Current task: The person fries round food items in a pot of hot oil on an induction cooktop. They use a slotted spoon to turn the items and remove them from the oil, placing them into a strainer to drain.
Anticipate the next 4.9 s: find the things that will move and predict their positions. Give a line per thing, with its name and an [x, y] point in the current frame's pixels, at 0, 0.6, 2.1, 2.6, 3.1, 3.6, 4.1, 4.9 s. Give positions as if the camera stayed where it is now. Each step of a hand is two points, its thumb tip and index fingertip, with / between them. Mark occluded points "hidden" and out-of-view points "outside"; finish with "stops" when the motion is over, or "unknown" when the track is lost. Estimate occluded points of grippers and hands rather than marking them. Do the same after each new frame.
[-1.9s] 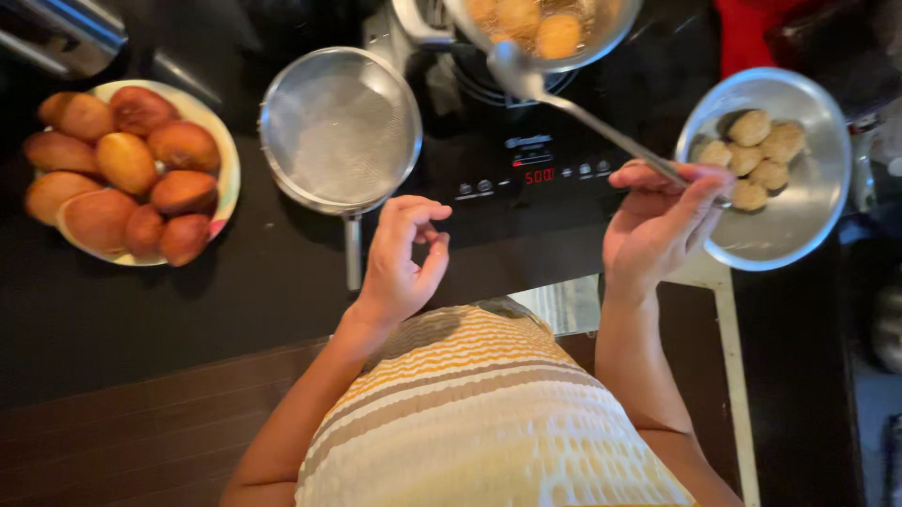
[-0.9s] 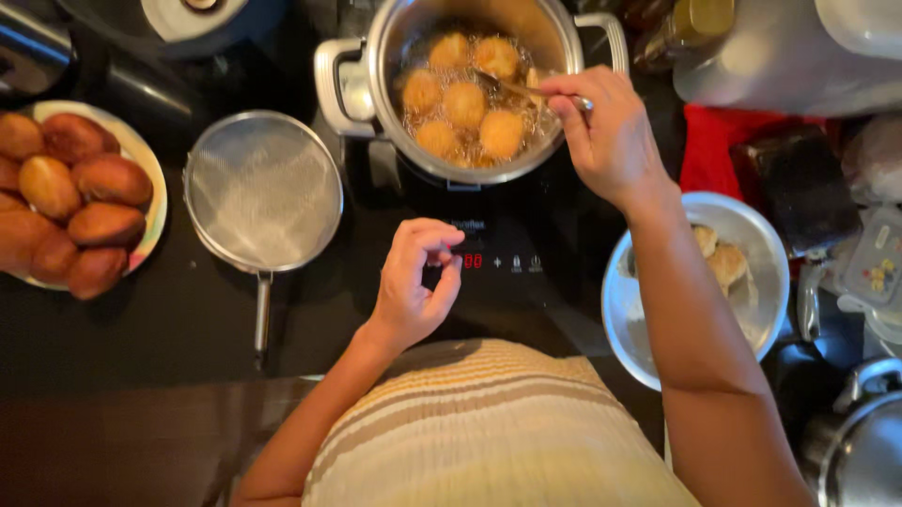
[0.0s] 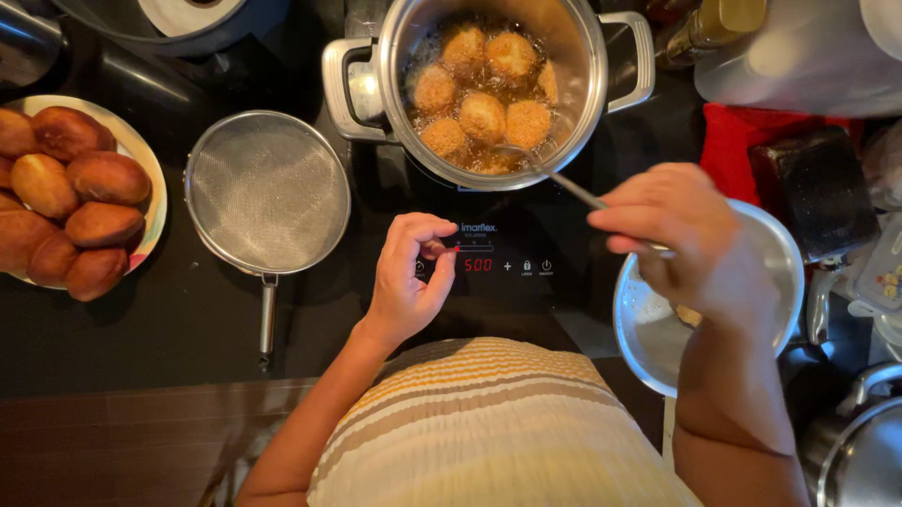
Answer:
long metal spoon: [575, 189] [564, 104] [516, 115] [485, 115] [566, 94] [566, 163] [545, 150] [567, 70]
breaded fried ball: [510, 55] [504, 58] [502, 56] [502, 56] [492, 58] [484, 65] stops
breaded fried ball: [433, 89] [433, 89] [429, 116] [423, 107] stops
breaded fried ball: [527, 123] [527, 123] [527, 123] [527, 123] [527, 123] [527, 123] [500, 146] [504, 100]
right hand: [599, 244]/[602, 219] [585, 155]/[591, 141] [539, 122]/[551, 117] [505, 141]/[515, 126] [604, 123]/[613, 116] [602, 175]/[601, 163] [558, 172]/[576, 155] [597, 108]/[590, 98]

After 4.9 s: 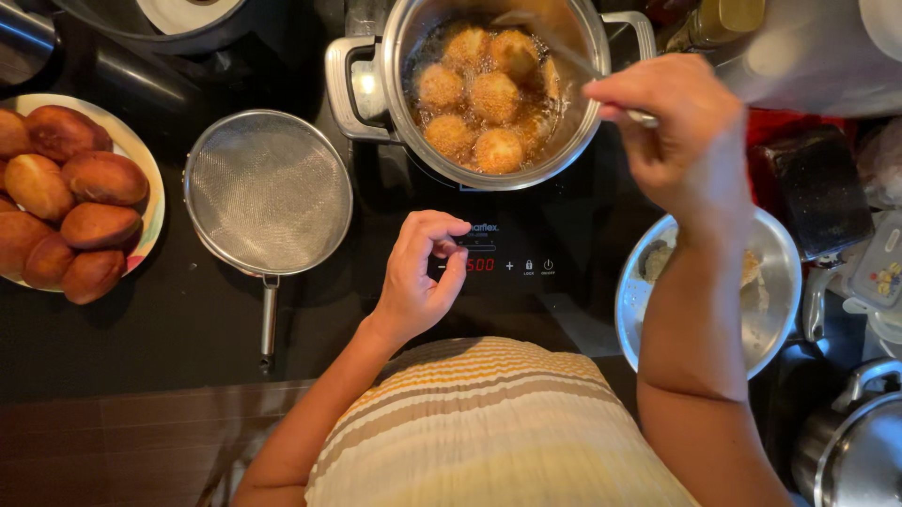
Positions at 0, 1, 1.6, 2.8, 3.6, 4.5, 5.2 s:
long metal spoon: [578, 63] [572, 48] [536, 110] [549, 46] [514, 96] [530, 60] [502, 94]
breaded fried ball: [467, 48] [467, 48] [467, 48] [467, 48] [423, 69] [460, 56] [481, 58]
breaded fried ball: [493, 97] [493, 97] [494, 115] [496, 144] stops
right hand: [607, 102]/[601, 92] [590, 65]/[594, 60] [568, 133]/[573, 119] [569, 80]/[574, 70] [536, 145]/[544, 130] [562, 92]/[569, 84] [534, 125]/[541, 116]

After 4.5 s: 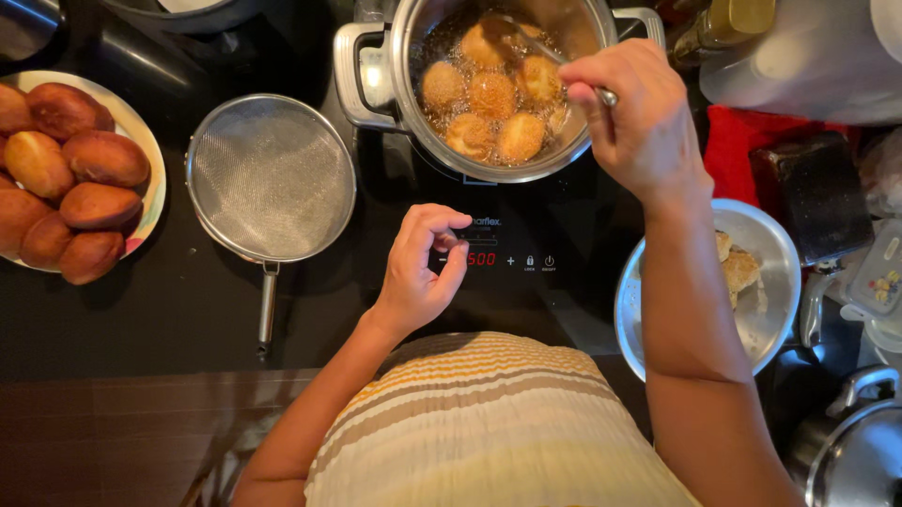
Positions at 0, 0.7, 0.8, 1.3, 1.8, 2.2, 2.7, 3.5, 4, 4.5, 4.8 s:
long metal spoon: [545, 54] [518, 86] [502, 100] [521, 73] [511, 69] [525, 63] [500, 71] [565, 86] [532, 135] [564, 144] [612, 89]
breaded fried ball: [481, 45] [507, 46] [507, 46] [507, 46] [507, 46] [507, 46] [507, 46] [507, 46] [507, 46] [507, 46] [530, 67]
breaded fried ball: [443, 85] [443, 85] [442, 92] [444, 67] [448, 58] [457, 47] [456, 49] [490, 38] stops
breaded fried ball: [521, 137] [521, 137] [521, 137] [521, 137] [521, 137] [521, 137] [521, 137] [521, 137] [521, 137] [480, 136] [440, 112]
breaded fried ball: [469, 135] [469, 135] [469, 135] [469, 135] [469, 135] [469, 135] [469, 135] [469, 135] [442, 106] [445, 57] [445, 57]
right hand: [577, 87]/[584, 80] [549, 119]/[557, 110] [532, 128]/[540, 121] [536, 99]/[548, 94] [536, 101]/[547, 93] [547, 106]/[554, 98] [525, 112]/[525, 101] [606, 113]/[607, 103] [567, 162]/[571, 151] [603, 172]/[593, 156] [648, 112]/[648, 109]

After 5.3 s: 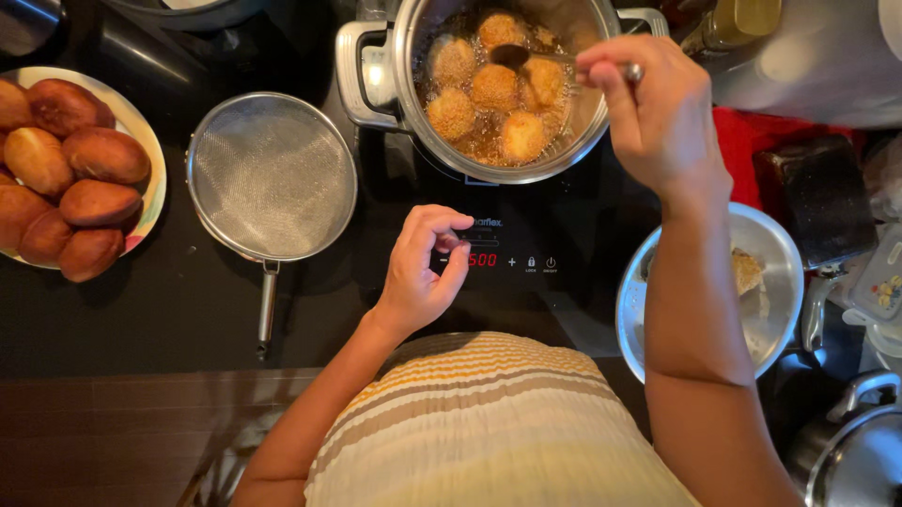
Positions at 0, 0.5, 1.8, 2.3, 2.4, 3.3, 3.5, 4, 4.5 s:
long metal spoon: [561, 61] [569, 118] [554, 49] [614, 109] [613, 121] [571, 118] [637, 120] [560, 98] [612, 77]
breaded fried ball: [495, 87] [478, 132] [482, 144] stops
breaded fried ball: [523, 135] [523, 135] [490, 89] [505, 109] [507, 110] [513, 111] [494, 92] stops
right hand: [604, 67]/[600, 63] [607, 136]/[608, 126] [598, 31]/[585, 36] [655, 135]/[653, 129] [653, 159]/[655, 149] [602, 149]/[605, 143] [677, 152]/[678, 141] [580, 124]/[587, 119] [636, 127]/[639, 114]

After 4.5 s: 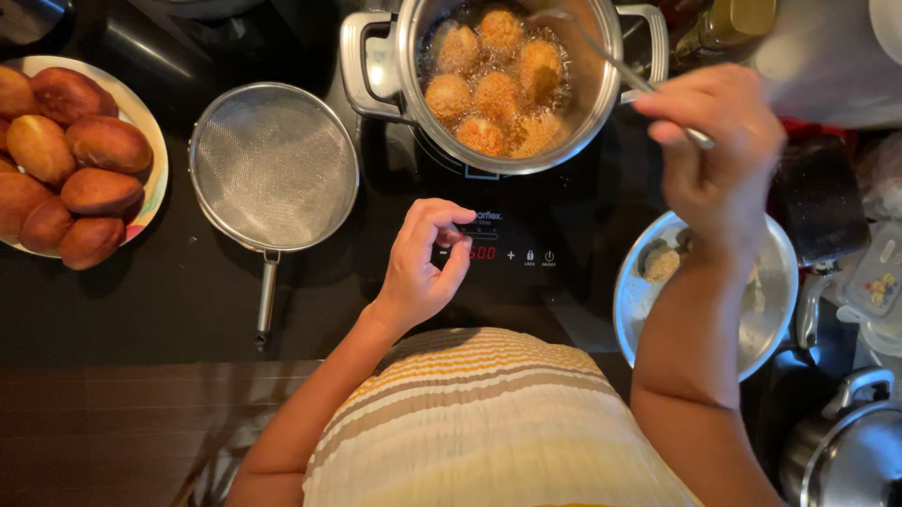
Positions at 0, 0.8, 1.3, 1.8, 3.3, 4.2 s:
long metal spoon: [620, 69] [551, 53] [518, 59] [523, 123] [509, 157] [601, 77]
breaded fried ball: [540, 68] [536, 101] [528, 108] stops
breaded fried ball: [481, 137] [481, 137] [481, 137] [481, 137] [507, 130] [477, 122]
breaded fried ball: [499, 32] [503, 35] [529, 38] [529, 38] [529, 38] [539, 45]
breaded fried ball: [448, 96] [448, 96] [448, 96] [455, 91] [433, 85] [433, 85]
right hand: [644, 120]/[647, 107] [574, 91]/[578, 87] [547, 105]/[541, 93] [552, 158]/[554, 146] [520, 212]/[522, 190] [627, 120]/[633, 113]

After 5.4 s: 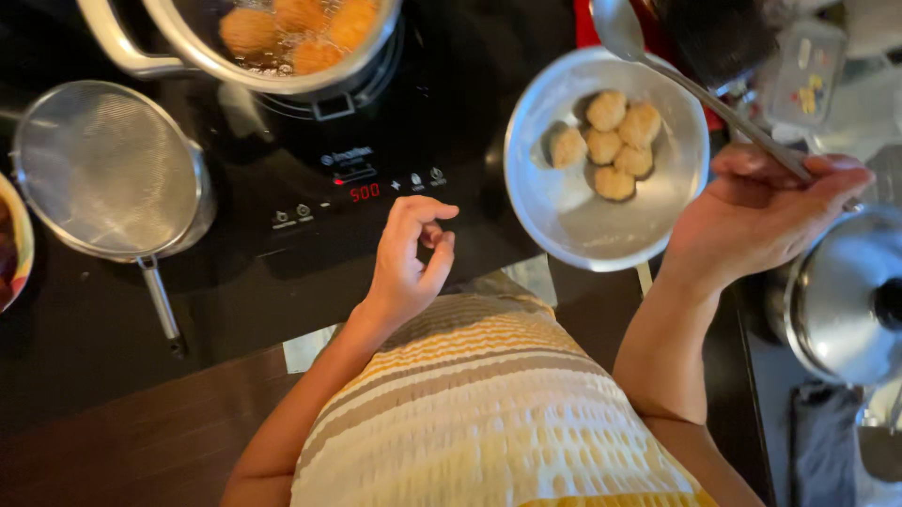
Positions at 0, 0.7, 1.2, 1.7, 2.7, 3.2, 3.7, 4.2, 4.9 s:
long metal spoon: [716, 107] [597, 187] [451, 156] [454, 124] [344, 9] [377, 8] [352, 43] outside [344, 33]
breaded fried ball: [354, 20] [354, 20] [354, 20] [354, 20] [354, 20] [354, 20] [321, 3] outside outside
breaded fried ball: [316, 56] [316, 56] [316, 56] [316, 56] [316, 56] [316, 56] [316, 56] [316, 56] [263, 41]
left hand: [447, 238]/[447, 215] [415, 246]/[415, 223] [327, 236]/[316, 213] [330, 226]/[319, 203] [322, 209]/[307, 183] [320, 205]/[306, 179] [319, 201]/[303, 177] [313, 202]/[296, 174] [314, 198]/[296, 172]
right hand: [856, 191]/[798, 178] [711, 241]/[679, 233] [577, 197]/[542, 200] [561, 183]/[529, 176] [385, 45]/[395, 39] [415, 34]/[422, 26] [389, 78]/[388, 58] outside [399, 87]/[381, 63]

